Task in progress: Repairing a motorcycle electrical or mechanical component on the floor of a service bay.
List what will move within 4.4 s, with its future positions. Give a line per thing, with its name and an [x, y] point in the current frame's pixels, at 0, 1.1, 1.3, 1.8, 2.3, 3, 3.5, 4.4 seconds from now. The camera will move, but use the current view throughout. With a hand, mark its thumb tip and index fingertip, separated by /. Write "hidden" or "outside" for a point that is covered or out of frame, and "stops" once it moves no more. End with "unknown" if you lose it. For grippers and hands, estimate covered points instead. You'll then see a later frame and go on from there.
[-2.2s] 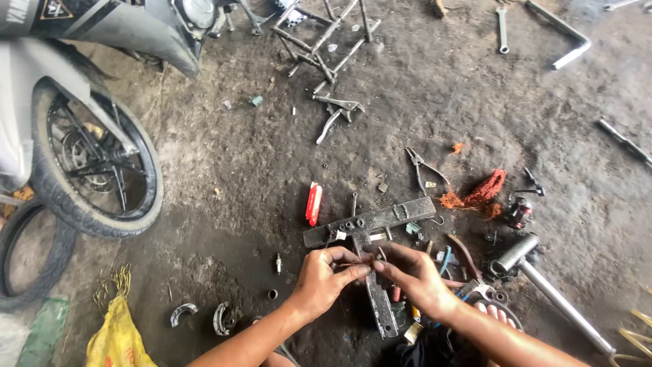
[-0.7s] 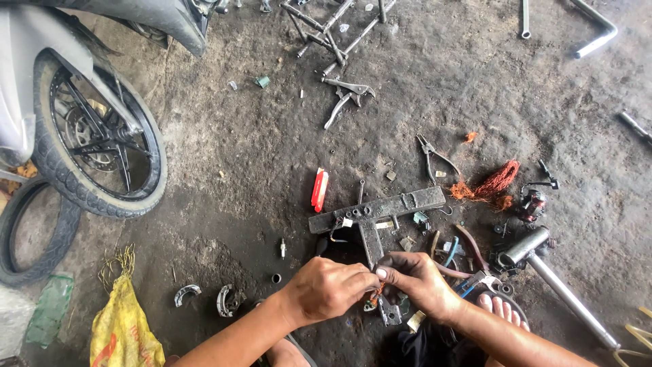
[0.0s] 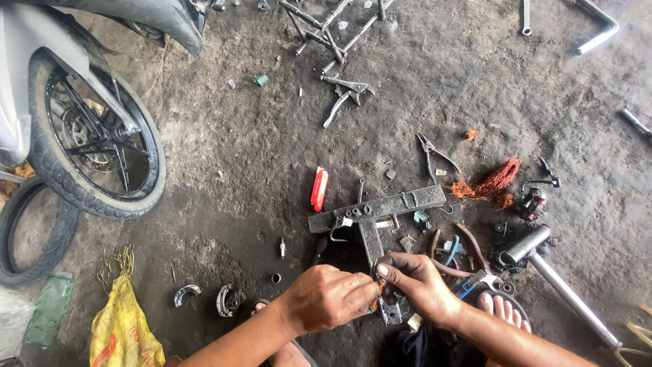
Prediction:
small copper wire coil component: [377, 294] [384, 262] [380, 265] [381, 261] [379, 265] stops
steel T-shaped hammer: [555, 281] [555, 281] [555, 281] [555, 281] [555, 281] [563, 286] [434, 296] [440, 291]
short metal punch: hidden [341, 246] [344, 256] [363, 264] [373, 259] [379, 266] [380, 267] [372, 263]
left hand: [371, 302]/[375, 286] [346, 247]/[342, 240] [352, 254]/[351, 251] [374, 262]/[373, 251] [374, 262]/[375, 251] [378, 267]/[379, 256] [379, 268]/[378, 256] [373, 265]/[372, 257]
right hand: [381, 268]/[377, 280] [381, 251]/[391, 255] [379, 265]/[388, 254] [384, 268]/[387, 257] [425, 269]/[423, 260] [553, 295]/[566, 283] [438, 316]/[446, 303] [438, 305]/[446, 295]

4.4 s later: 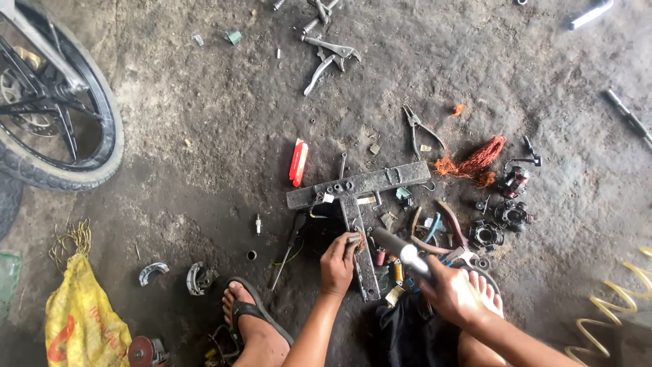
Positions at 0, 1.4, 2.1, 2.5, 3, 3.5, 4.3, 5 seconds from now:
steel T-shaped hammer: [424, 269] [406, 270] [412, 282] [402, 268] [423, 258] [406, 266] [395, 262] [395, 261]
right hand: [418, 280]/[426, 270] [404, 282]/[415, 273] [403, 289]/[415, 275] [402, 281]/[412, 271] [418, 269]/[421, 242] [404, 276]/[414, 268] [397, 273]/[399, 259] [397, 273]/[407, 264]

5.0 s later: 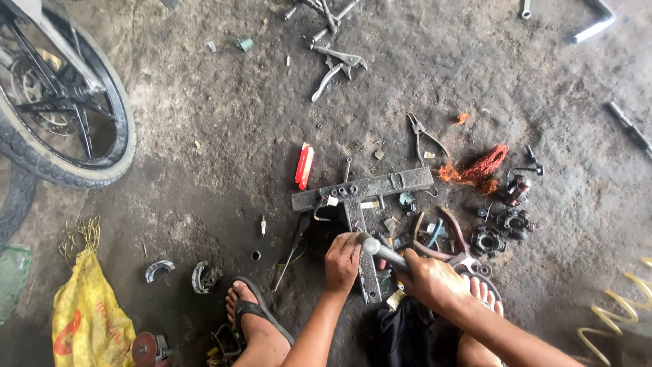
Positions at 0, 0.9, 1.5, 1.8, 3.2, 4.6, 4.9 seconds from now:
steel T-shaped hammer: [397, 261] [408, 260] [398, 262] [396, 258] [413, 262] [451, 264] [552, 273]
short metal punch: hidden hidden hidden hidden [355, 246] [341, 239] [350, 239]
right hand: [399, 274]/[409, 265] [403, 273]/[415, 268] [398, 275]/[407, 266] [397, 272]/[409, 264] [407, 275]/[417, 270] [437, 274]/[444, 260] [535, 283]/[554, 290]

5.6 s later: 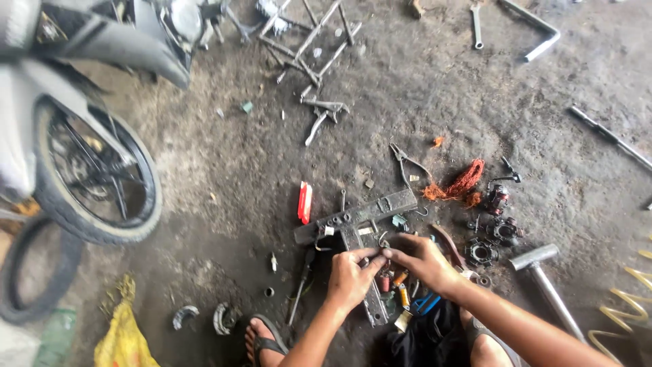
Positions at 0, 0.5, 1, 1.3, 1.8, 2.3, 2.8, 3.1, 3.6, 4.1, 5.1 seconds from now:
small copper wire coil component: [383, 255] [364, 272] [366, 282] [369, 276] [368, 278] [367, 278] [367, 273] [369, 269] [368, 264] [365, 266] [362, 262]
short metal punch: [367, 260] [343, 273] [344, 277] [351, 278] [345, 268] [344, 270] [348, 275] [346, 265] [335, 256] [334, 258] [332, 264]
left hand: [385, 258]/[378, 250] [358, 275]/[357, 268] [365, 279]/[361, 267] [365, 281]/[362, 265] [361, 270]/[362, 262] [361, 275]/[361, 266] [364, 276]/[359, 265] [359, 267]/[355, 261] [354, 259]/[351, 253] [354, 264]/[361, 251] [359, 265]/[355, 248]
right hand: [389, 254]/[386, 246] [373, 263]/[364, 263] [373, 276]/[369, 266] [374, 277]/[372, 266] [381, 272]/[371, 259] [378, 275]/[369, 263] [376, 270]/[374, 254] [381, 263]/[370, 255] [378, 275]/[366, 259] [369, 284]/[368, 257] [378, 261]/[368, 248]

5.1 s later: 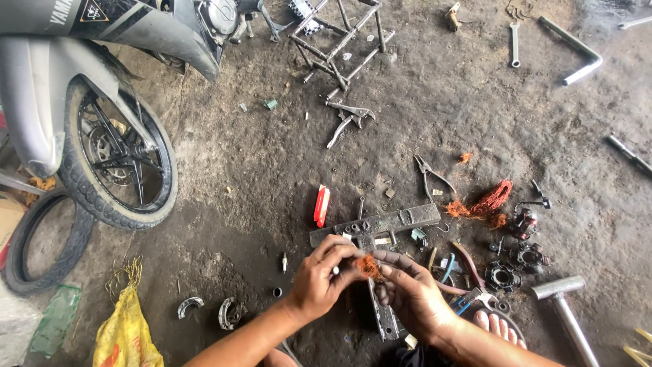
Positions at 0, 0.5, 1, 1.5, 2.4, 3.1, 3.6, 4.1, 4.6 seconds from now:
small copper wire coil component: [369, 268] [371, 274] [374, 280] [374, 288] [372, 294] [376, 301] [374, 301] [377, 302] [368, 297]
short metal punch: [337, 270] [343, 272] [354, 288] [358, 290] [350, 286] [354, 306] [350, 305] [346, 298] [343, 291]
left hand: [365, 271]/[360, 254] [368, 283]/[367, 269] [369, 291]/[367, 275] [366, 296]/[362, 287] [366, 300]/[367, 286] [363, 310]/[366, 298] [365, 308]/[362, 296] [365, 319]/[367, 302] [359, 294]/[361, 286]
right hand: [385, 268]/[375, 255] [388, 270]/[381, 274] [387, 275]/[385, 275] [384, 275]/[380, 278] [383, 286]/[378, 279] [382, 287]/[379, 282] [384, 287]/[377, 284] [378, 284]/[375, 284] [383, 288]/[375, 284]

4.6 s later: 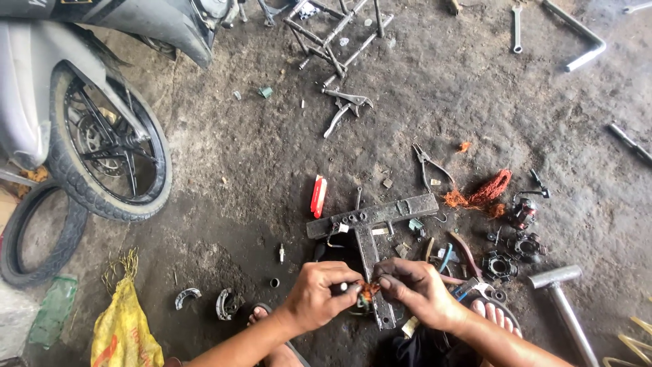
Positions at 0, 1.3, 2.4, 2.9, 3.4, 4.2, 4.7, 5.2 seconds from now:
small copper wire coil component: [368, 293] [373, 283] [370, 290] [370, 284] [370, 285] [368, 277] [373, 287] [365, 294]
short metal punch: [342, 287] hidden [348, 277] [354, 287] [349, 280] [341, 268] [346, 283] hidden
left hand: [359, 291]/[361, 282] [364, 295]/[361, 279] [363, 283]/[360, 274] [364, 286]/[360, 277] [364, 291]/[363, 275] [363, 268]/[365, 268] [364, 284]/[365, 276] [350, 288]/[353, 290]
right hand: [383, 284]/[375, 279] [379, 280]/[372, 272] [374, 293]/[364, 275] [376, 281]/[371, 261] [373, 289]/[366, 280] [375, 283]/[374, 278] [385, 271]/[380, 270] [378, 285]/[378, 285]

